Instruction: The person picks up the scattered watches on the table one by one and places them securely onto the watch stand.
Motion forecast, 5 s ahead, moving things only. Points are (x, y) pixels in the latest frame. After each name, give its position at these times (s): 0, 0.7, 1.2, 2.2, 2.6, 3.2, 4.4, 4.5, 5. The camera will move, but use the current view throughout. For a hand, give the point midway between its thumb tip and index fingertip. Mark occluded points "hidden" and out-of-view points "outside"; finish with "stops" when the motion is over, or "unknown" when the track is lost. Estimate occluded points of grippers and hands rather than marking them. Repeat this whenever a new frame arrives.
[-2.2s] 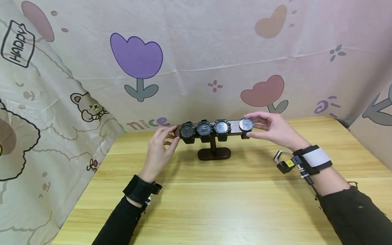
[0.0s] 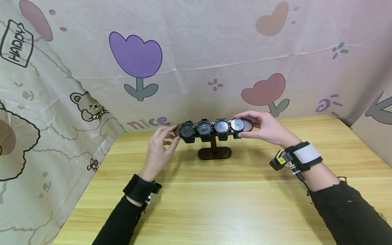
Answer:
left hand: (180, 132) (179, 132) (179, 132) (180, 132) (190, 138) (208, 156) (216, 168) stops
right hand: (241, 127) (241, 127) (250, 126) (270, 139) (276, 146) (283, 153) (286, 161) (285, 161) (281, 156)

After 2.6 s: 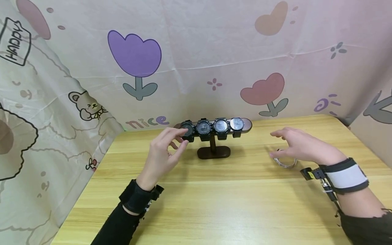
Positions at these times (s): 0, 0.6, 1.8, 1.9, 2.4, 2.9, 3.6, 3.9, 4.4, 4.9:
fitness tracker with white strap: (284, 159) (284, 159) (279, 156) (279, 156) (276, 152) (271, 142) (269, 135) (268, 133) (262, 128) (256, 126)
left hand: (189, 137) (208, 155) (215, 167) (215, 167) (215, 167) (212, 164) (204, 157) (200, 154) (186, 141) (178, 136)
right hand: (275, 145) (282, 152) (284, 160) (284, 161) (280, 155) (276, 144) (271, 136) (271, 134) (263, 131) (257, 128)

